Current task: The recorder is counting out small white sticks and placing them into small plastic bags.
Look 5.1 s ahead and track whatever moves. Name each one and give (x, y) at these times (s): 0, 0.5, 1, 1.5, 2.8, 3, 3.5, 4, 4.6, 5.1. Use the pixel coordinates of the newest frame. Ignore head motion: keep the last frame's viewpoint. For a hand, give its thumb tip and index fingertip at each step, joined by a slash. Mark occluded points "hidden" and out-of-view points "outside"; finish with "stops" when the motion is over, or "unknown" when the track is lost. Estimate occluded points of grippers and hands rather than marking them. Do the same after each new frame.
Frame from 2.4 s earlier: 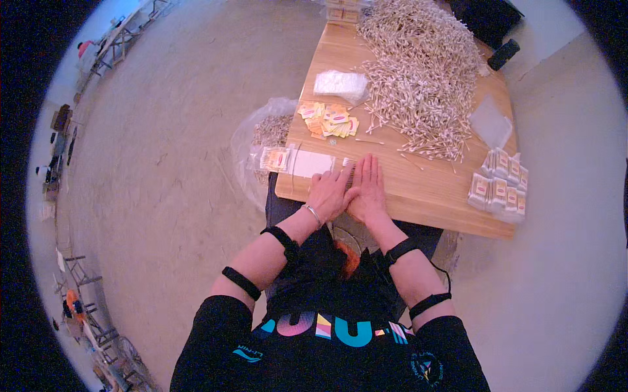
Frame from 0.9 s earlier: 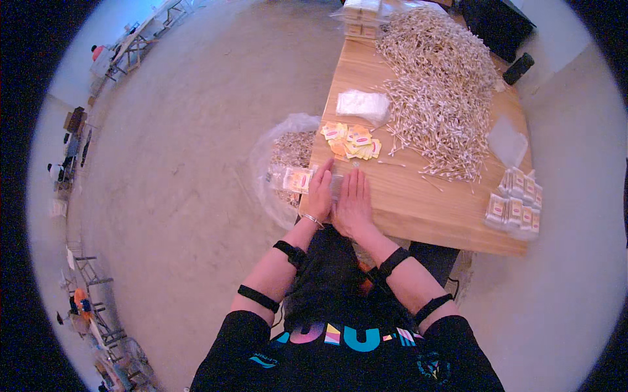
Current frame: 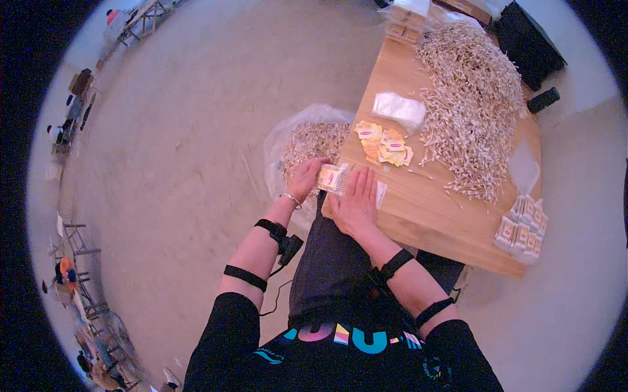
left hand: (320, 159)/(328, 162) (319, 160)/(328, 161) (319, 158)/(331, 152) (322, 161)/(325, 154) (406, 201)/(411, 190) (404, 204)/(412, 195) (405, 201)/(414, 185) (407, 201)/(411, 186) (406, 206)/(413, 189) (400, 199)/(406, 181)

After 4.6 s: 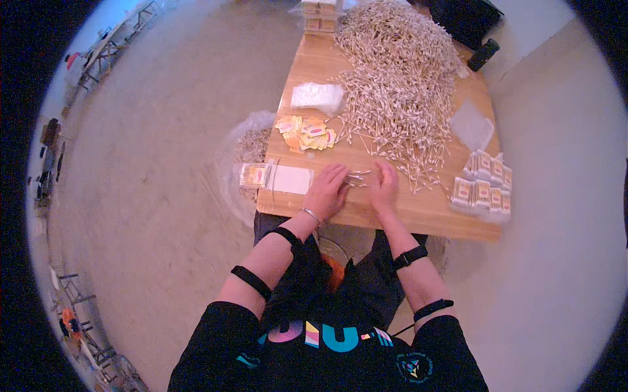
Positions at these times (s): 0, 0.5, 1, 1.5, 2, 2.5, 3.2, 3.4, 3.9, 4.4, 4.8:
bunch of cotton swabs: (353, 179) (345, 180) (335, 190) (335, 191) (339, 180) (347, 186) (331, 181) (336, 184) (333, 183) (338, 175) (336, 175)
left hand: (345, 187)/(347, 169) (337, 181)/(339, 163) (326, 174)/(326, 153) (323, 173)/(327, 155) (328, 173)/(325, 156) (344, 197)/(342, 170) (320, 169)/(323, 157) (321, 168)/(323, 157) (318, 167)/(321, 156) (316, 165)/(319, 154) (320, 162)/(321, 151)
right hand: (375, 175)/(376, 162) (348, 186)/(355, 163) (332, 209)/(345, 178) (332, 221)/(343, 190) (349, 184)/(353, 158) (365, 189)/(362, 172) (331, 199)/(339, 170) (330, 208)/(334, 179) (330, 210)/(340, 181) (348, 184)/(361, 159) (350, 171)/(356, 152)

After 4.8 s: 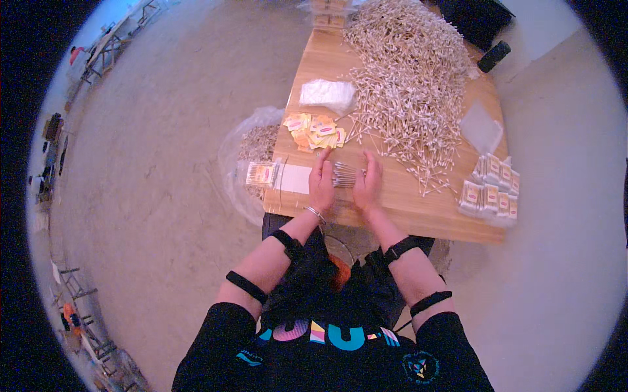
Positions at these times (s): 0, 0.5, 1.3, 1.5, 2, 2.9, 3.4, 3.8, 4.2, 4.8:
right hand: (357, 171)/(364, 152) (364, 148)/(373, 139) (395, 159)/(400, 156) (356, 158)/(363, 154) (386, 159)/(388, 158) (359, 171)/(354, 165) (359, 165)/(361, 151) (357, 171)/(364, 156) (342, 191)/(357, 168) (334, 195)/(352, 168)

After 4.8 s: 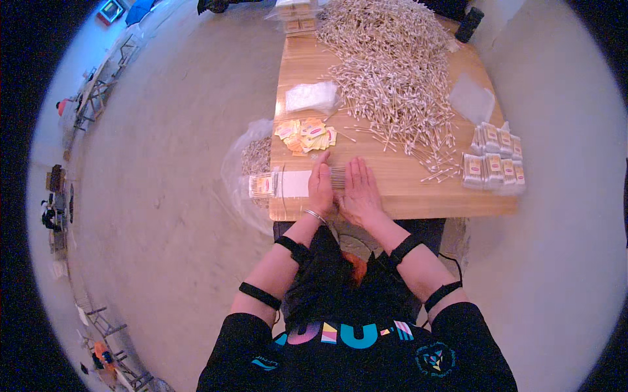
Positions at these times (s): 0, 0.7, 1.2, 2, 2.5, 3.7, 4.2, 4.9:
bunch of cotton swabs: (338, 177) (334, 180) (333, 179) (334, 178) (333, 176) (335, 177) (335, 179) (319, 180)
left hand: (324, 164)/(327, 153) (322, 163)/(329, 152) (329, 179)/(328, 164) (345, 210)/(337, 185) (345, 206)/(336, 181) (344, 195)/(337, 175) (332, 197)/(331, 170) (307, 171)/(305, 158)
right hand: (337, 193)/(351, 163) (334, 198)/(345, 167) (334, 200)/(345, 165) (341, 200)/(346, 165) (340, 201)/(346, 165) (337, 197)/(346, 165) (334, 203)/(345, 165) (315, 196)/(330, 167)

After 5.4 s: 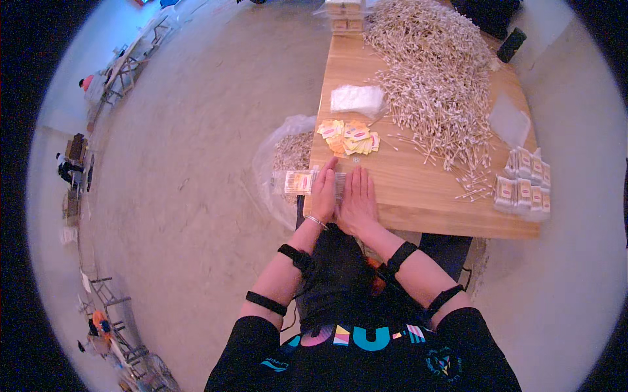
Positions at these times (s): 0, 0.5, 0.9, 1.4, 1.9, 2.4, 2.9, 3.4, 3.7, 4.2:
bunch of cotton swabs: (341, 184) (334, 184) (329, 183) (324, 182) (318, 182) hidden hidden hidden hidden hidden
left hand: (330, 169)/(333, 159) (318, 172)/(320, 160) (287, 169)/(283, 158) (293, 167)/(303, 164) (291, 167)/(304, 164) (294, 168)/(307, 163) (296, 165)/(303, 165) (353, 188)/(355, 169) (389, 186)/(392, 173) (388, 187)/(387, 182)
right hand: (338, 199)/(352, 173) (330, 202)/(347, 173) (323, 201)/(343, 170) unknown

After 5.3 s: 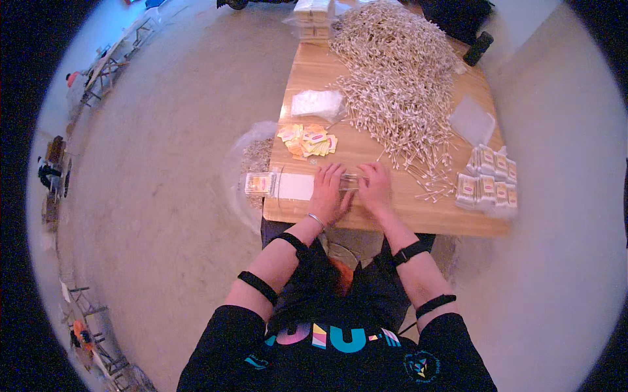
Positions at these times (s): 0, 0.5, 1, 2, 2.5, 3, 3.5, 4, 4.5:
bunch of cotton swabs: (349, 182) (357, 178) (361, 187) (353, 187) (356, 188) (353, 184) (360, 183) (350, 188) (363, 192)
left hand: (350, 190)/(347, 172) (346, 185)/(346, 176) (347, 192)/(350, 183) (348, 193)/(346, 176) (349, 192)/(344, 168) (351, 192)/(346, 167) (352, 193)/(355, 180) (353, 196)/(351, 172) (353, 198)/(356, 183)
right hand: (360, 178)/(360, 168) (371, 183)/(370, 175) (379, 180)/(378, 177) (370, 170)/(373, 169) (377, 169)/(381, 163) (361, 176)/(356, 169) (373, 168)/(372, 160) (360, 178)/(359, 174) (376, 162)/(383, 155)

